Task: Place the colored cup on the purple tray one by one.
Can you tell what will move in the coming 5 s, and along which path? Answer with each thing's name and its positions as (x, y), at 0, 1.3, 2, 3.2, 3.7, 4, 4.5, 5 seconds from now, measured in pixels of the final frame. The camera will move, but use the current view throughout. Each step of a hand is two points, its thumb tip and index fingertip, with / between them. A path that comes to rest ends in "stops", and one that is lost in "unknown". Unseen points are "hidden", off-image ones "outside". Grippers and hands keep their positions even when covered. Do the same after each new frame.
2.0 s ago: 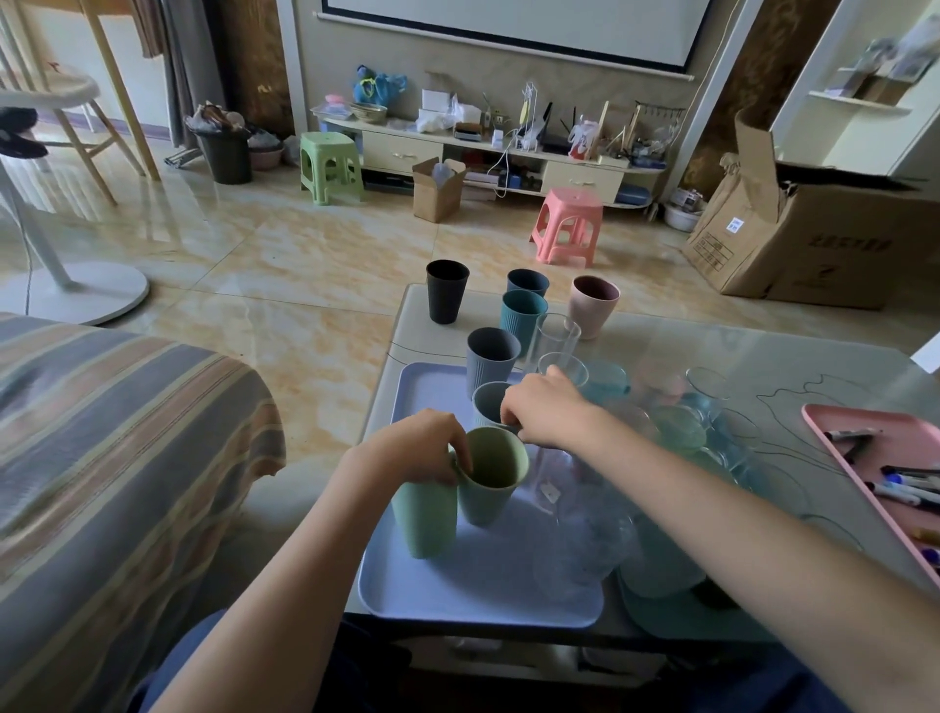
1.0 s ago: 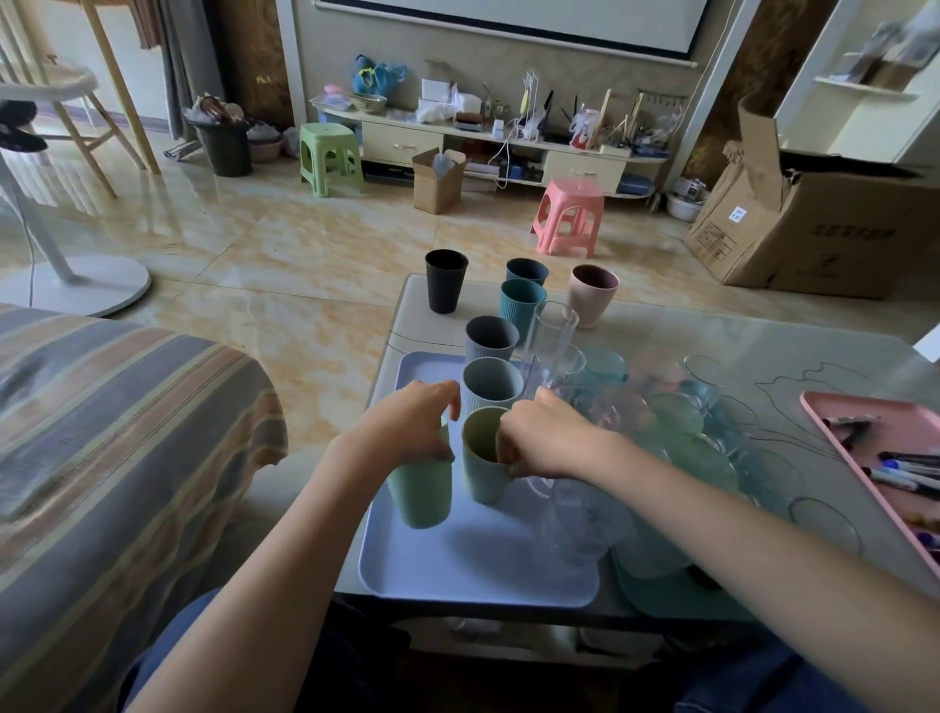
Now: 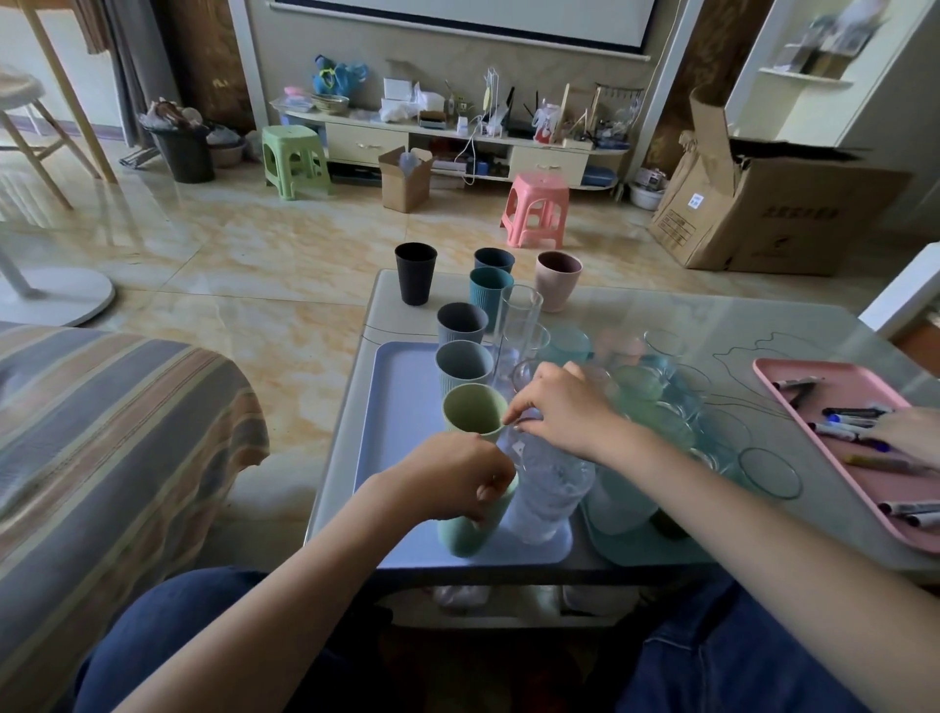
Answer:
bright green cup: (473, 522) (478, 489) (476, 490) (485, 496) stops
teal ribbed cup: (491, 291) (491, 291) (491, 291) (491, 291) (489, 278) (453, 240) (395, 290) (338, 304)
navy blue ribbed cup: (493, 259) (493, 259) (493, 259) (493, 259) (493, 248) (460, 204) (369, 264) (401, 308)
left hand: (481, 497)/(485, 485) (451, 504)/(456, 486) (430, 476)/(454, 469) (393, 324)/(404, 305) (380, 325)/(395, 311) (414, 268)/(407, 276) (415, 319)/(376, 278) (366, 306)/(312, 297)
right hand: (508, 418)/(494, 413) (521, 410)/(508, 403) (506, 407)/(496, 404) (495, 280)/(493, 253) (508, 259)/(498, 261) (478, 218)/(468, 224) (381, 281)/(390, 288) (407, 311)/(422, 308)

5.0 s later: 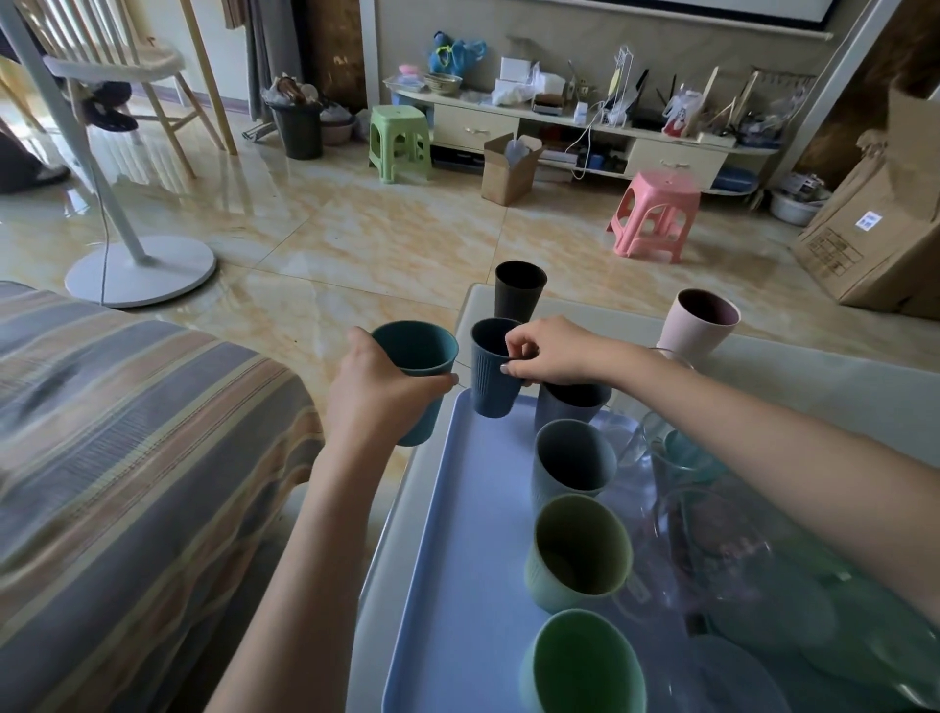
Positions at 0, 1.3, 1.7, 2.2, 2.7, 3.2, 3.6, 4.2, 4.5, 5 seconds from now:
teal ribbed cup: (416, 375) (451, 404) (456, 410) (450, 418) (394, 472) (392, 480) (423, 498) (469, 542) (465, 535) (465, 535)
black ribbed cup: (519, 290) (513, 294) (506, 307) (497, 281) (489, 408) (465, 449) (474, 445) (481, 446) stops
left hand: (453, 371)/(385, 345) (481, 410)/(426, 375) (487, 419)/(433, 382) (486, 427)/(430, 383) (432, 479)/(373, 423) (431, 484)/(377, 430) (449, 526)/(409, 454) (449, 597)/(464, 496) (402, 518)/(434, 470) (450, 462)/(456, 444)
right hand: (503, 367)/(524, 369) (520, 310)/(519, 285) (532, 293)/(524, 296) (535, 282)/(537, 278) (515, 405)/(513, 390) (481, 454)/(477, 443) (481, 460)/(481, 441) (544, 459)/(521, 453) (554, 391)/(512, 375) (514, 383)/(506, 388)

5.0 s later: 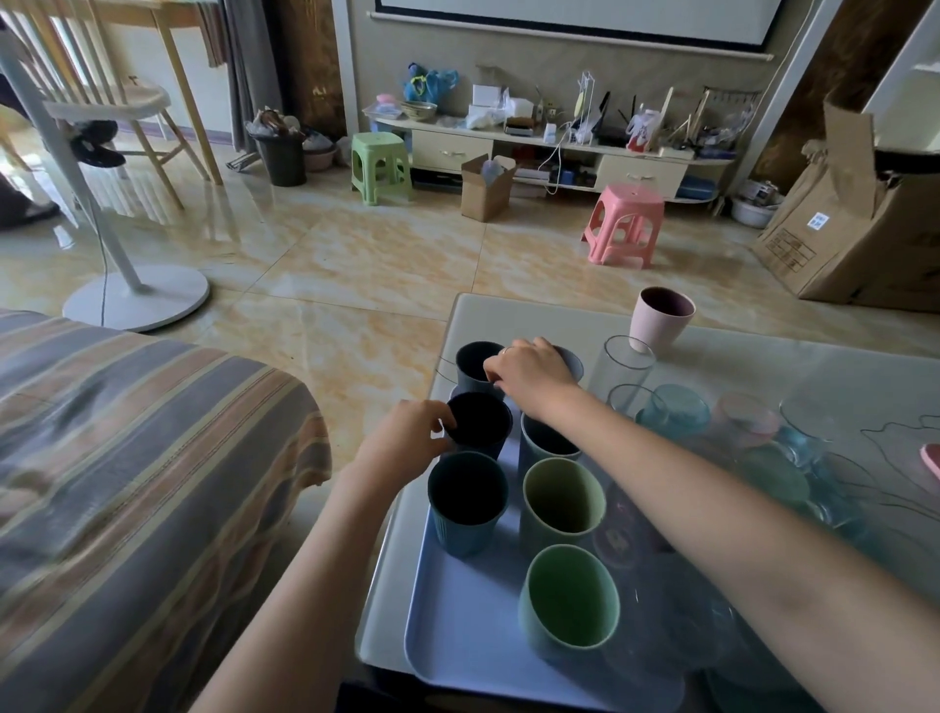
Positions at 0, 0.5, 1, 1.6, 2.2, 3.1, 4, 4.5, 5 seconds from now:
pink mug: (660, 318) (660, 318) (660, 318) (660, 318) (660, 318) (660, 318) (658, 320) (635, 286) (538, 363)
left hand: (451, 439)/(455, 424) (455, 434)/(464, 422) (456, 458)/(445, 452) (444, 459)/(448, 457) (453, 441)/(441, 445) (447, 435)/(463, 426) (599, 297)/(615, 291) (589, 284)/(601, 260) (474, 364)/(535, 283)
right hand: (501, 372)/(495, 376) (503, 386)/(504, 380) (479, 453)/(497, 444) (498, 418)/(501, 420) (499, 419)/(489, 414) (555, 383)/(549, 382) (670, 332)/(668, 305) (667, 288)/(660, 294) (611, 348)/(597, 354)

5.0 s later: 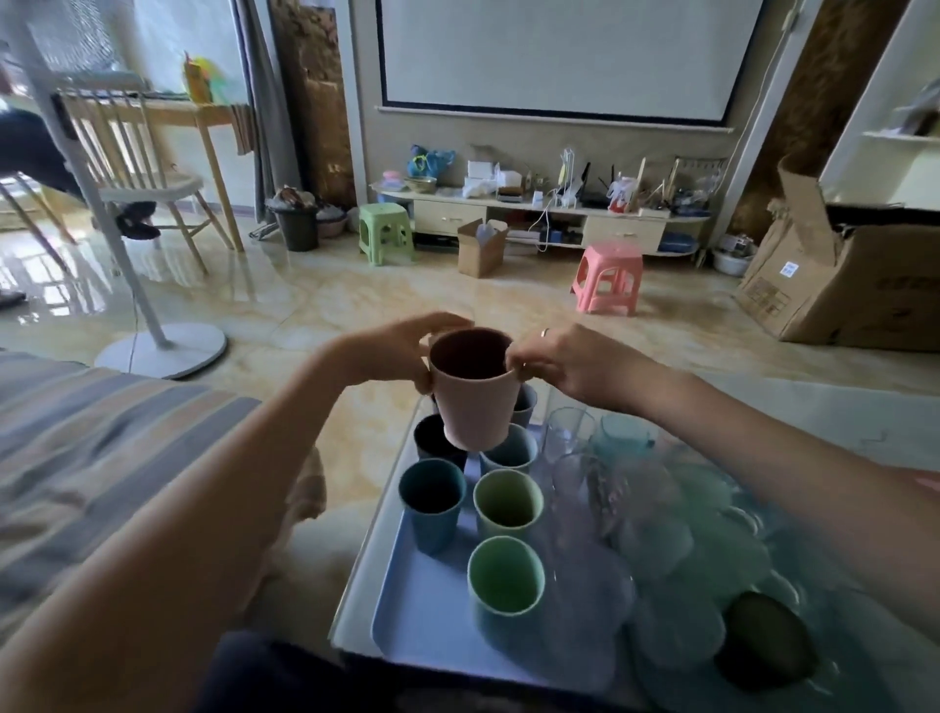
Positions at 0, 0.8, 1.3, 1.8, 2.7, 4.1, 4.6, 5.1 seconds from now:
pink mug: (474, 387) (414, 572) (410, 581) (420, 580) stops
left hand: (421, 387)/(471, 325) (360, 603)/(321, 605) (374, 615)/(352, 608) (392, 530)/(372, 530) (395, 534)/(388, 538) (426, 398)/(436, 398) (428, 398)/(414, 415) (415, 421)/(418, 418)
right hand: (523, 372)/(513, 376) (460, 543)/(431, 554) (456, 568)/(433, 576) (510, 546)/(519, 538) (508, 529)/(524, 533) (513, 414)/(502, 414) (511, 428)/(520, 417) (524, 416)/(521, 420)

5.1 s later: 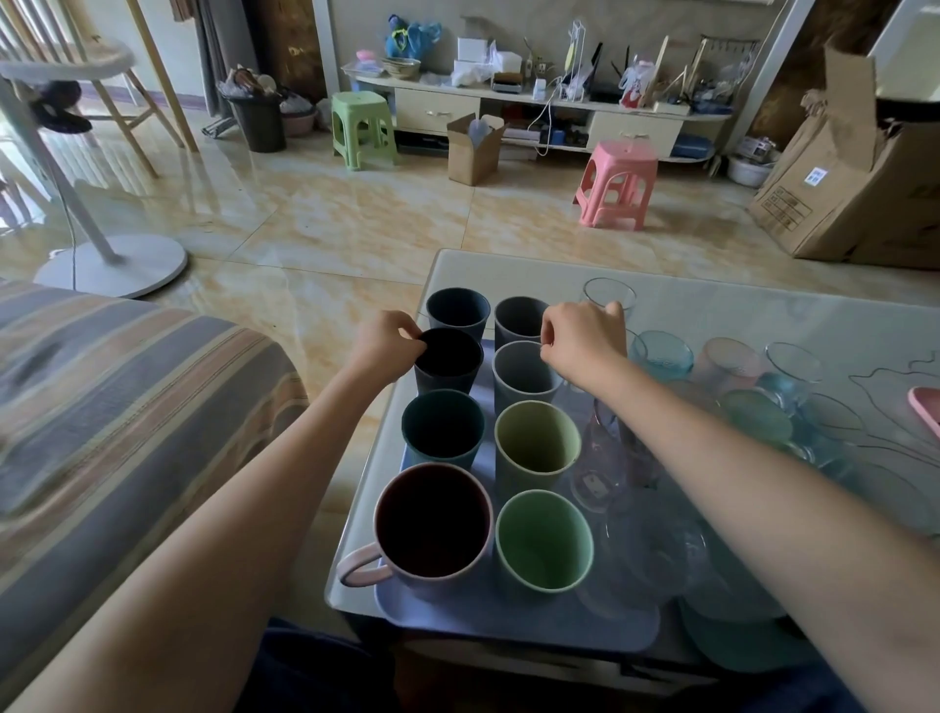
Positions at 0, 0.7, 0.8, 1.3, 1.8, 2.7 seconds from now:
teal ribbed cup: (442, 428) (442, 428) (442, 428) (430, 432) (433, 474) (433, 474)
black ribbed cup: (448, 359) (443, 387) stops
left hand: (417, 341)/(420, 338) (440, 374)/(416, 396) (439, 397)/(421, 400) (410, 410)/(412, 400) (415, 386)/(379, 407) (376, 485)/(380, 492)
right hand: (551, 335)/(547, 339) (538, 384)/(562, 375) (544, 398)/(566, 381) (553, 386)/(567, 398) (557, 390)/(570, 393) (547, 476)/(563, 465)

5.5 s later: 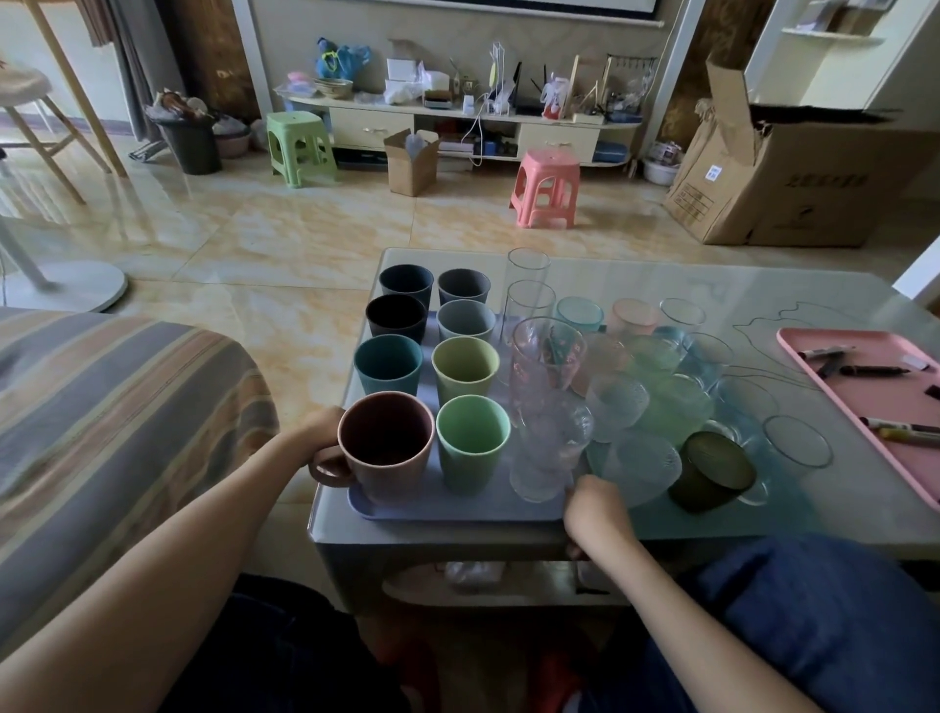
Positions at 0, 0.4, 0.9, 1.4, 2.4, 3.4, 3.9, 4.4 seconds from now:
pink mug: (388, 445) (388, 445) (388, 445) (398, 394) stops
purple tray: (455, 400) (451, 374) (447, 361) stops
left hand: (358, 436)/(353, 446) (364, 412)/(357, 418) (372, 344)/(367, 383) (361, 407)/(362, 380) (341, 389)/(353, 381) (337, 326)/(377, 330) (355, 335)/(391, 336) (341, 310)/(367, 315)
right hand: (583, 500)/(569, 513) (580, 465)/(565, 470) (557, 440)/(568, 449) (550, 442)/(567, 446) (571, 439)/(572, 424) (572, 345)/(538, 336) (563, 319)/(534, 324) (561, 303)/(531, 305)

